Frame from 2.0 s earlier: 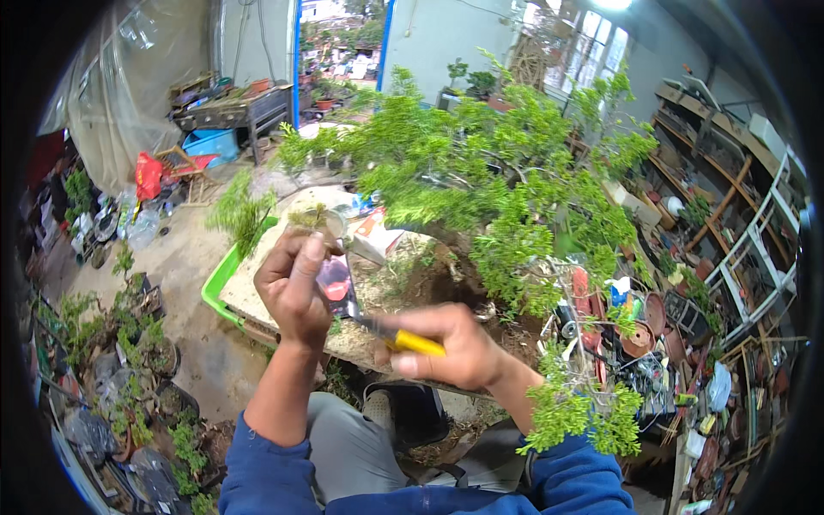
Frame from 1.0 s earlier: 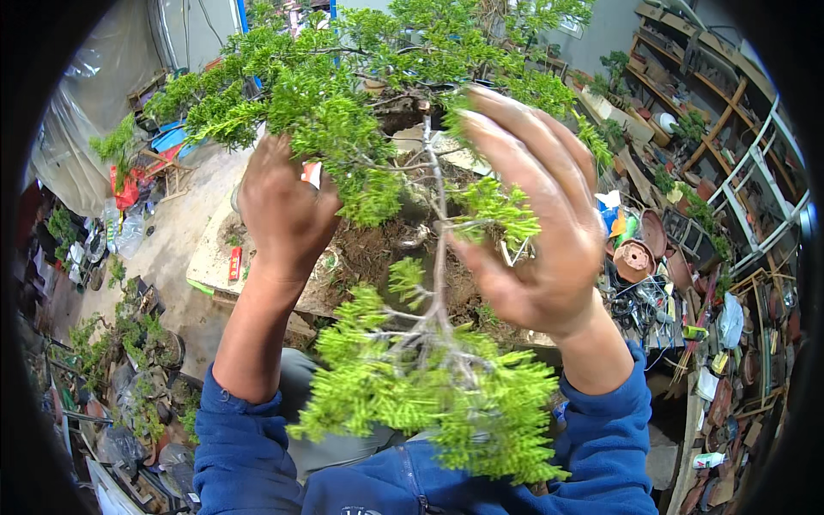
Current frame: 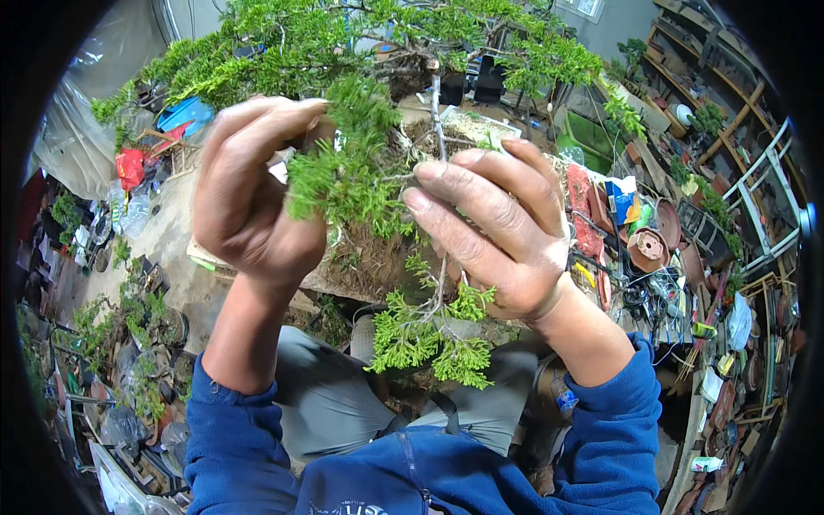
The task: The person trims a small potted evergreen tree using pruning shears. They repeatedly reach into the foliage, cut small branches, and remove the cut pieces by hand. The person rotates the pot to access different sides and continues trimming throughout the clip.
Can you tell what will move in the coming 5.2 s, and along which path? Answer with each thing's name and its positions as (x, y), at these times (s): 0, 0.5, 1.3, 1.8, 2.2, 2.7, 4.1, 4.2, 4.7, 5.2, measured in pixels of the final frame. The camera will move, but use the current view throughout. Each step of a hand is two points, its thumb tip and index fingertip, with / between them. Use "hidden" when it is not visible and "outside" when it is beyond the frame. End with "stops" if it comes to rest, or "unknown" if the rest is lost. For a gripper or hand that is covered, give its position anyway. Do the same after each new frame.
small potted juniper tree: (402, 109) (409, 107) (388, 118) (394, 87) (384, 91) (399, 86) (394, 80) (390, 82) (392, 79) (391, 92)
left hand: (320, 134)/(310, 96) (324, 32)/(322, 20) (317, 7)/outside outside outside (354, 14)/outside (362, 8)/outside (375, 10)/outside outside/(309, 5) (317, 24)/outside
right hand: (453, 228)/(426, 200) (407, 204)/(389, 157) (448, 165)/(469, 114) (433, 171)/(451, 112) (444, 174)/(429, 91) (425, 191)/(431, 94) (437, 121)/(428, 71) (434, 151)/(406, 105) (409, 175)/(393, 127) (423, 187)/(393, 124)

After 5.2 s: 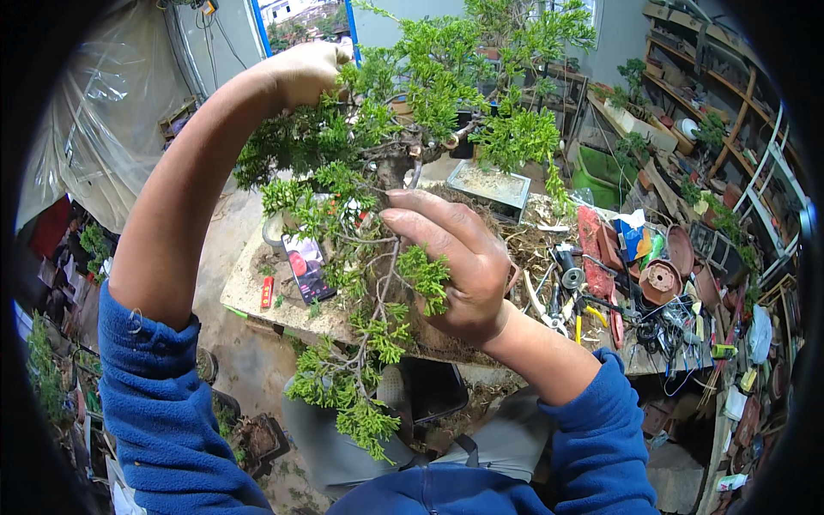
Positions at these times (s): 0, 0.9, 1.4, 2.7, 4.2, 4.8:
small potted juniper tree: (397, 167) (392, 172) (393, 203) (398, 162) (394, 174) (397, 178)
left hand: (327, 98)/(346, 66) (301, 30)/(319, 20) (407, 4)/outside (192, 121)/(191, 121) (343, 176)/(337, 162) (339, 204)/(333, 189)
right hand: (425, 260)/(393, 211) (410, 279)/(402, 214) (422, 244)/(421, 178) (568, 123)/(563, 100) (422, 317)/(405, 295) (449, 314)/(431, 288)

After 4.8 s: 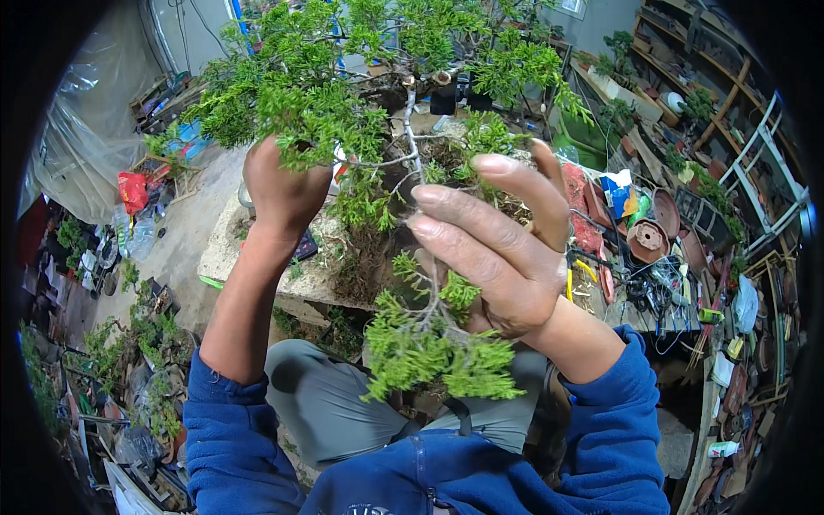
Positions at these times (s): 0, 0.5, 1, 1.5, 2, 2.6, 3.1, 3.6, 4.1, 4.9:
small potted juniper tree: (386, 116) (386, 116) (387, 117) (374, 144) (358, 138) (386, 113) (391, 95) (381, 108) (380, 116) (382, 144)
left hand: (320, 152)/(314, 136) (328, 156)/(310, 149) (331, 169)/(306, 176) (310, 150)/(294, 139) (293, 150)/(281, 146) (335, 162)/(317, 142) (359, 116)/(356, 76) (209, 135)/(203, 121) (302, 138)/(305, 135) (299, 112)/(319, 79)
right hand: (449, 252)/(430, 222) (429, 276)/(402, 250) (422, 281)/(397, 257) (381, 358)/(359, 353) (406, 346)/(397, 331) (446, 125)/(421, 110) (418, 122)/(400, 126) (423, 140)/(393, 135) (385, 117)/(380, 112) (379, 234)/(382, 240)

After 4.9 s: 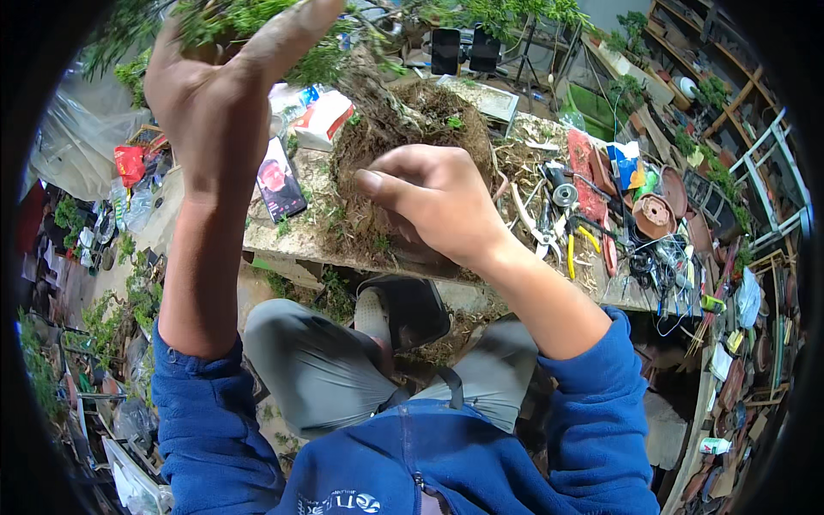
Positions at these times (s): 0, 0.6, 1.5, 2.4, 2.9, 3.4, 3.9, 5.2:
small potted juniper tree: (367, 84) (384, 79) (387, 36) (360, 73) (363, 61) (373, 65) (383, 70) (361, 101)
left hand: (279, 54)/(300, 20) (261, 102)/(191, 55) (405, 189)/(411, 156) (423, 172)/(436, 153) (428, 184)/(443, 162) (434, 191)/(446, 171) (297, 155)/(298, 139) (324, 52)/(335, 44)
right hand: (363, 180)/(368, 189) (562, 236)/(568, 224) outside outside outside outside outside (539, 229)/(530, 217)

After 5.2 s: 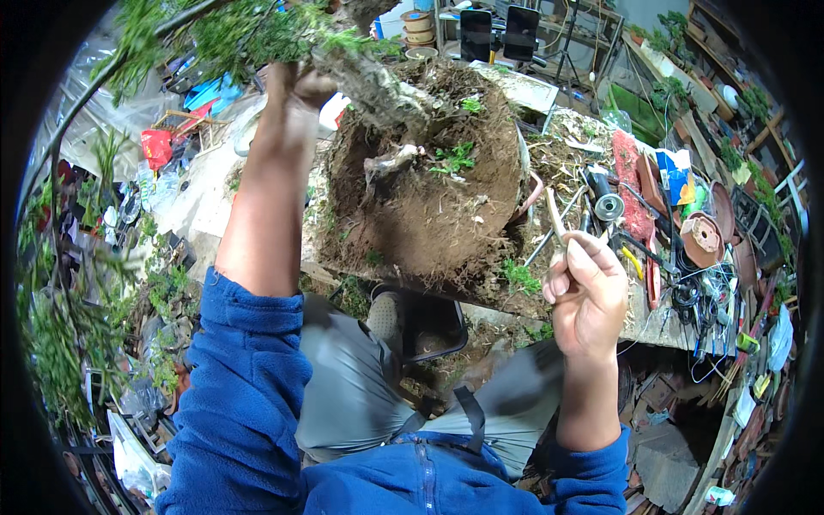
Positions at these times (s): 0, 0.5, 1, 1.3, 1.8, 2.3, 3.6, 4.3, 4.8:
small potted juniper tree: (367, 84) (368, 73) (376, 72) (388, 70) (395, 44) (370, 38) (377, 84) (389, 59) (364, 63)
left hand: (322, 29)/(335, 20) (339, 30)/(354, 22) (332, 48)/(347, 41) (330, 72)/(345, 66) (337, 98)/(352, 93) (337, 101)/(354, 99) (326, 41)/(347, 35) (324, 123)/(337, 115) (298, 63)/(328, 52)
right hand: (577, 251)/(567, 234) (599, 258)/(610, 236) (549, 111)/(553, 72) (485, 30)/(472, 14) (390, 85)/outside (345, 124)/(326, 43) (476, 96)/(477, 76) (472, 67)/(466, 10) outside

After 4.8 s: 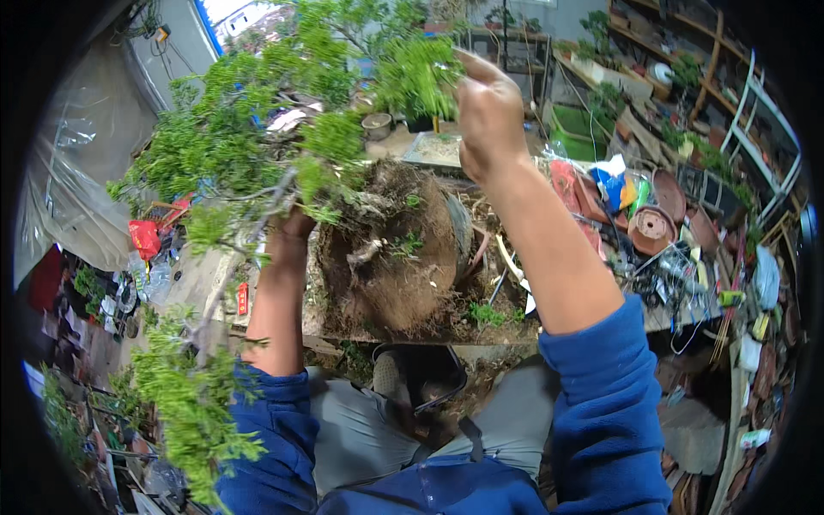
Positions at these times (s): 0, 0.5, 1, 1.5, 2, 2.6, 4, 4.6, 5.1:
small potted juniper tree: (328, 161) (318, 172) (321, 159) (323, 155) (320, 150) (328, 156) (340, 143) (337, 160) (335, 152)
left hand: (276, 170)/(297, 155) (259, 162)/(275, 143) (275, 171)/(296, 155) (290, 181)/(309, 167) (289, 160)/(308, 146) (289, 153)/(309, 139) (216, 184)/(253, 186) (243, 143)/(269, 146) (202, 138)/(230, 132)
right hand: (442, 72)/(441, 58) (433, 23)/(418, 16) (452, 38)/(438, 21) (337, 217)/(306, 158) (335, 231)/(302, 177) (323, 244)/(304, 174) (347, 251)/(326, 188) (341, 245)/(316, 181) (329, 259)/(318, 176)

